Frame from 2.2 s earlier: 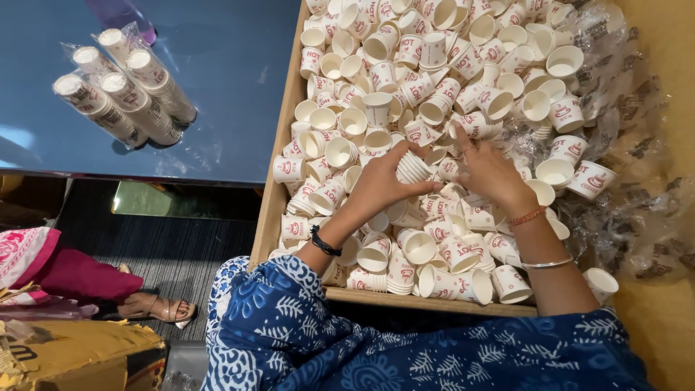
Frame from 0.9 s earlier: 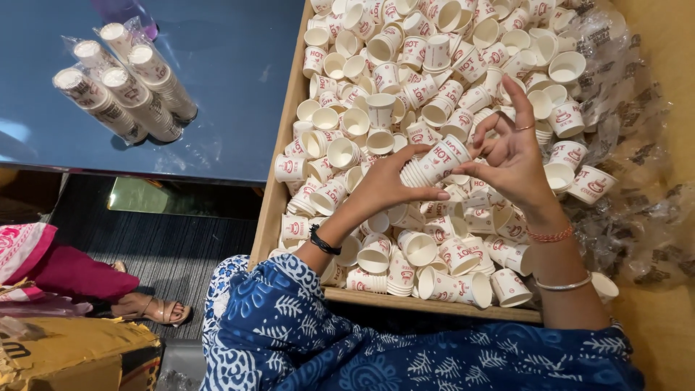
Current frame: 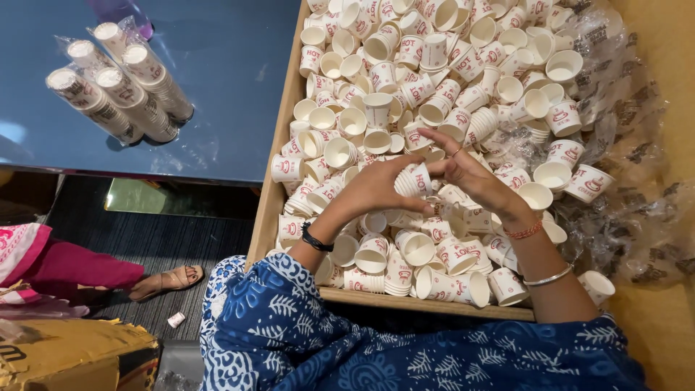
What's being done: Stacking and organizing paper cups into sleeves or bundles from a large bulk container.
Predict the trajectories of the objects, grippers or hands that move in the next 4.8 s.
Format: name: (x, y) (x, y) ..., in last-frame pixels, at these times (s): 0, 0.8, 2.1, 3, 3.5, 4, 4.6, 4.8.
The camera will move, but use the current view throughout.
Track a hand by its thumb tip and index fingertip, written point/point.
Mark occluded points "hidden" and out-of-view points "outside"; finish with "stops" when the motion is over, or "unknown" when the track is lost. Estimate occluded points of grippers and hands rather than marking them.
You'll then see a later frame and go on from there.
tall stack of paper cups: (412, 181) (400, 177) (400, 163) (414, 170) (410, 164) (408, 156) (402, 148) (404, 154)
left hand: (427, 216)/(424, 164) (415, 204)/(403, 165) (423, 174)/(397, 149) (433, 192)/(431, 153) (432, 186)/(426, 144) (431, 174)/(421, 143) (428, 160)/(410, 129) (429, 165)/(411, 132)
right hand: (447, 166)/(421, 136) (440, 186)/(438, 180) (416, 221)/(409, 214) (445, 171)/(450, 158) (435, 166)/(421, 168) outside (459, 165)/(470, 121) (459, 159)/(465, 122)

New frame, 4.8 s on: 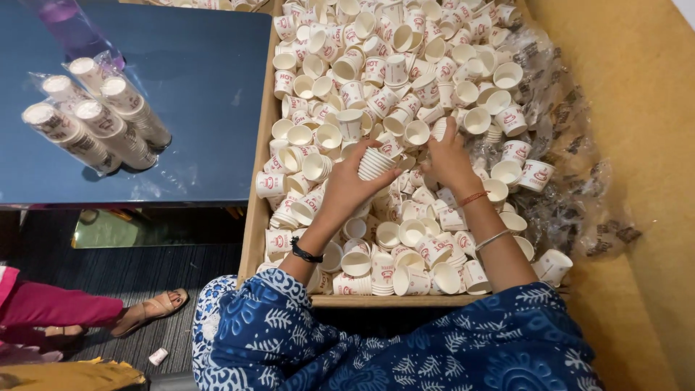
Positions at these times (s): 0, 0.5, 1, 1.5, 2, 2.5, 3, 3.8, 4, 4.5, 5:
tall stack of paper cups: (375, 165) (379, 174) (377, 174) (373, 178) (373, 174) (377, 182) (378, 175) (378, 176) (382, 183) (386, 185) (385, 174)
short stack of paper cups: (441, 130) (434, 135) (414, 153) (413, 164) (422, 157) (421, 161) (432, 137) (426, 150) (421, 163) (417, 171) (441, 149)
left hand: (398, 173)/(379, 145) (400, 187)/(384, 157) (391, 195)/(381, 160) (385, 205)/(389, 150) (387, 198)/(392, 146) (389, 211)/(397, 144) (389, 200)/(390, 154) (386, 204)/(390, 145) (389, 212)/(397, 156) (391, 217)/(401, 161) (394, 203)/(402, 143)
right hand: (424, 168)/(426, 134) (421, 147)/(437, 123) (417, 166)/(410, 130) (414, 184)/(403, 152) (428, 178)/(421, 141) (422, 184)/(416, 148) (435, 159)/(430, 124) (432, 148)/(423, 135) (428, 149)/(423, 141) (413, 166)/(406, 161) (440, 149)/(437, 137)

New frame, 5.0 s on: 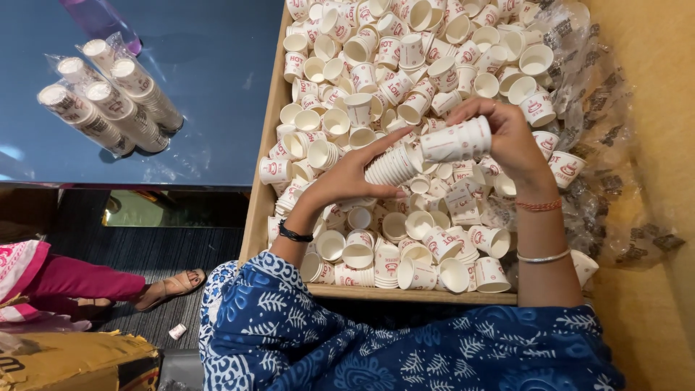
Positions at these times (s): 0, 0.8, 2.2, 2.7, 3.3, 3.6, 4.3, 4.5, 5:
tall stack of paper cups: (393, 166) (395, 167) (400, 173) (410, 177) (633, 290) (624, 285) (505, 90) (505, 87) (479, 116)
clear plastic sleeve: hidden hidden hidden hidden (541, 213) (536, 165) (426, 177) (407, 153) (390, 108)
left hand: (402, 198)/(412, 133) (396, 197)/(404, 145) (396, 203)/(406, 153) (408, 176)/(391, 112) (501, 223)/(517, 191) (476, 182)/(481, 175) (462, 204)/(431, 192) (438, 165)/(420, 167) (390, 123)/(380, 107)
right hand: (455, 140)/(452, 127) (461, 135)/(465, 120) (414, 156)/(399, 132) (415, 170)/(386, 160) (680, 317)/(665, 286) (672, 313)/(653, 276) (555, 93)/(520, 67) (562, 90)/(514, 66) (552, 117)/(477, 90)

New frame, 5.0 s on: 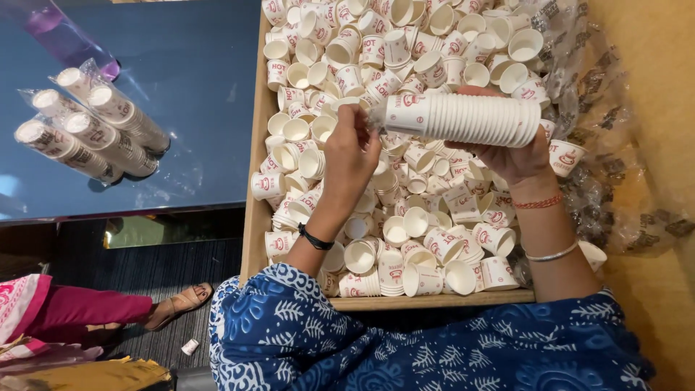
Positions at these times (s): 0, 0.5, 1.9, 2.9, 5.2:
tall stack of paper cups: (464, 118) (457, 130) (415, 138) (374, 166) hidden
clear plastic sleeve: (375, 117) (378, 130) (342, 123) (384, 172) hidden
left hand: (376, 131)/(364, 117) (378, 121)/(377, 117) (403, 145)/(402, 128) (465, 223)/(463, 203) (180, 138)/(144, 145)
right hand: (535, 115)/(460, 92) (491, 120)/(456, 109) (454, 131)/(438, 124) (410, 176)/(412, 140) (405, 159)/(401, 162)

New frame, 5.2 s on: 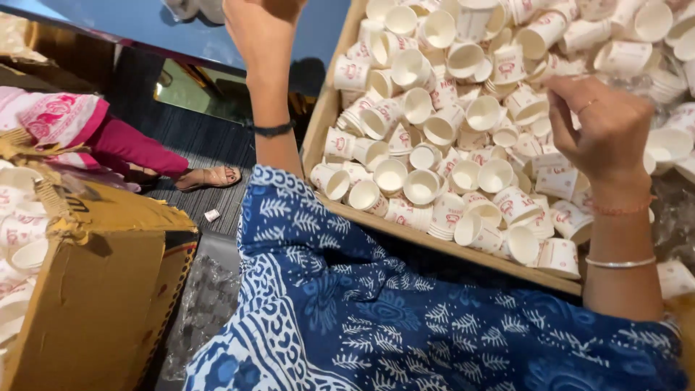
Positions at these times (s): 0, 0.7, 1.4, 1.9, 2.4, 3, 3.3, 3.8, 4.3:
small stack of paper cups: hidden hidden hidden hidden hidden hidden hidden (478, 96) (493, 119)
white paper cup: hidden hidden hidden hidden hidden hidden (491, 120) (546, 100) (505, 118)
left hand: outside (281, 10)/(242, 10) (547, 255)/(571, 242) (543, 251)/(560, 245) (540, 248)/(550, 248) (471, 54)/(472, 44) (457, 75)/(479, 47) (481, 126)/(490, 92) (504, 152)/(522, 91)

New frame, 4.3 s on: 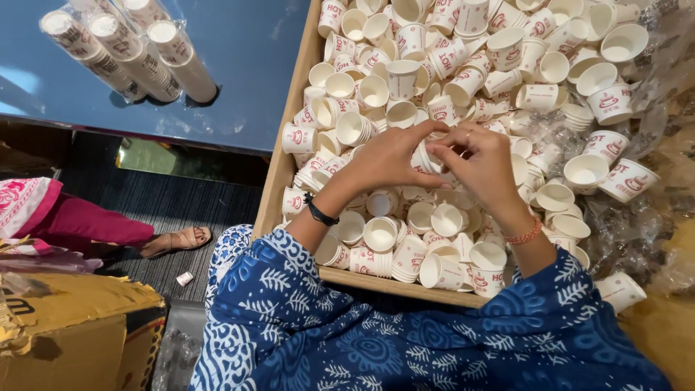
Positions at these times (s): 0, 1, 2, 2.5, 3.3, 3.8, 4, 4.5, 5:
small stack of paper cups: (427, 156) (415, 149) (414, 138) (425, 150) (421, 150) (426, 159) (413, 141) (412, 139) (413, 147)
white paper cup: hidden hidden (491, 112) (467, 144) hidden hidden hidden hidden hidden
white paper cup: hidden hidden hidden hidden (472, 148) (444, 156) (468, 128) hidden hidden
left hand: (441, 185)/(445, 130) (428, 175)/(420, 135) (440, 166)/(427, 127) (444, 182)/(447, 128) (432, 178)/(430, 134) (438, 191)/(445, 121) (438, 168)/(437, 121) (436, 162)/(427, 120) (435, 173)/(426, 124)
right hand: (439, 143)/(442, 143) (467, 189)/(480, 162) (478, 122)/(495, 91) (450, 158)/(465, 109) (481, 135)/(478, 129) (458, 139)/(451, 129) (490, 116)/(484, 105) (441, 168)/(442, 148) (473, 132)/(473, 131)

